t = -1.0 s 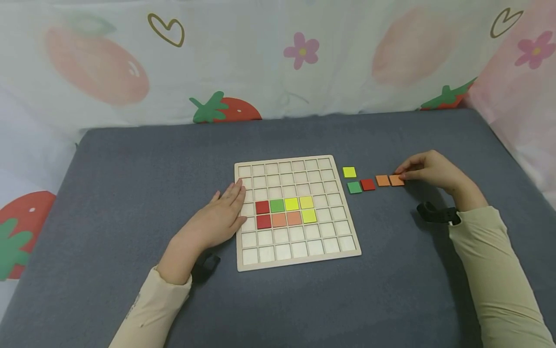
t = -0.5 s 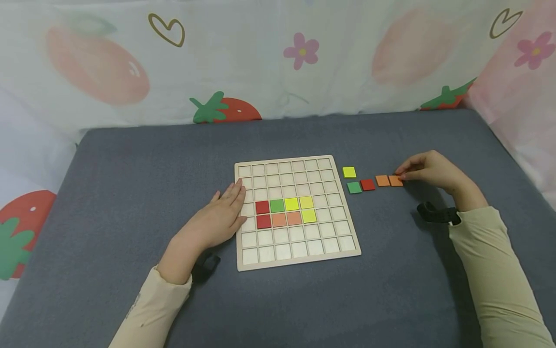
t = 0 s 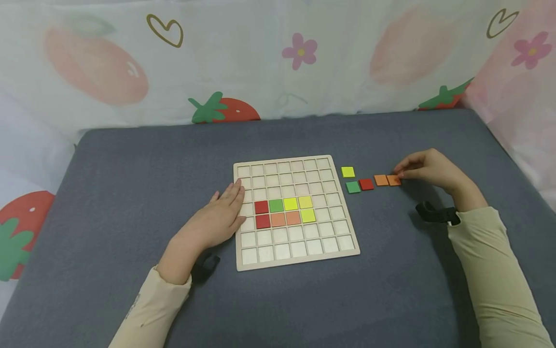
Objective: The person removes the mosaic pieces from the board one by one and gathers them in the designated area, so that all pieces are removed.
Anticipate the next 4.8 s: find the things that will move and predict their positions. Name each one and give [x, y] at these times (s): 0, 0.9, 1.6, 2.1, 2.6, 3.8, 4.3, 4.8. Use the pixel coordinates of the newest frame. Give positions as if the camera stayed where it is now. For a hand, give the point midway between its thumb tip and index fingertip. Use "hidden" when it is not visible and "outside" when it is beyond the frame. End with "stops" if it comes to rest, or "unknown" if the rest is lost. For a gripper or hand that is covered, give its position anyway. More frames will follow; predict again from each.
right hand: [384, 173] [364, 174] [329, 180] [308, 184] [288, 191] [262, 202] stops

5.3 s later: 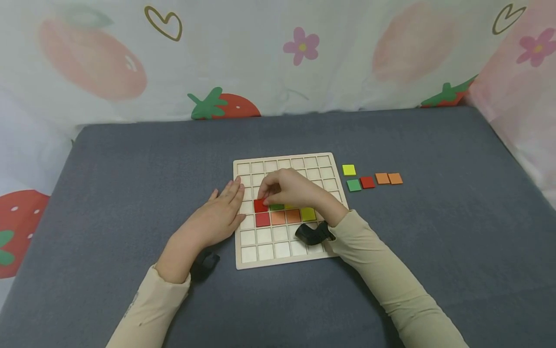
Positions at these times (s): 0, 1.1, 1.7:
red square tile: [261, 206] [267, 206] [281, 206]
right hand: [260, 200] [266, 199] [279, 199]

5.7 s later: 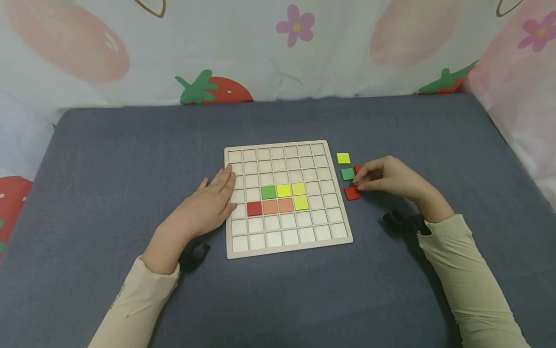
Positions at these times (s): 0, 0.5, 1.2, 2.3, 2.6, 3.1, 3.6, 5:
right hand: [347, 186] [346, 185] [325, 184] [288, 182] [283, 184] [271, 185] [269, 185] [269, 190]

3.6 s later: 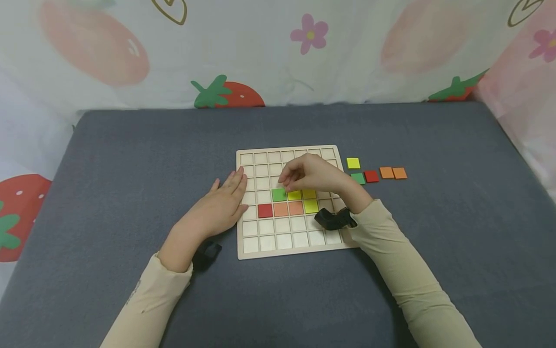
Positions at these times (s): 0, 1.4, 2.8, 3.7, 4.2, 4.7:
light green square tile: [279, 194] [279, 195] [278, 195] [282, 194] [288, 195] [296, 195]
right hand: [280, 187] [279, 193] [277, 191] [281, 188] [287, 189] [294, 189]

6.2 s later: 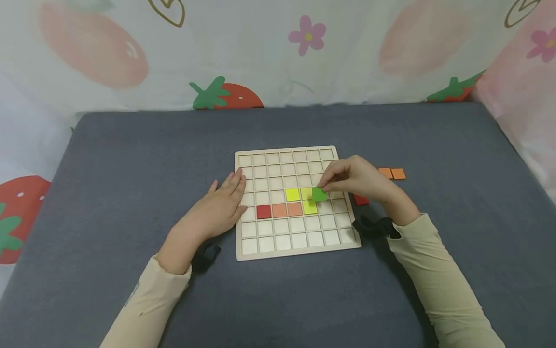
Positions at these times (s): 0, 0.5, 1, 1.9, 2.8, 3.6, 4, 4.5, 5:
light green square tile: [319, 194] [327, 192] [336, 192] [351, 195] [370, 192] [376, 196] stops
right hand: [315, 190] [323, 188] [332, 186] [345, 188] [363, 184] [369, 188] [369, 187] [369, 187] [368, 182]

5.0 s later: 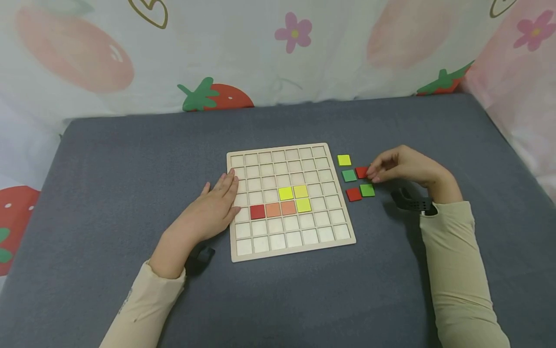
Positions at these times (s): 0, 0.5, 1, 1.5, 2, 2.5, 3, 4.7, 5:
right hand: [361, 178] [354, 176] [342, 176] [321, 178] [298, 185] [285, 185] [283, 189] stops

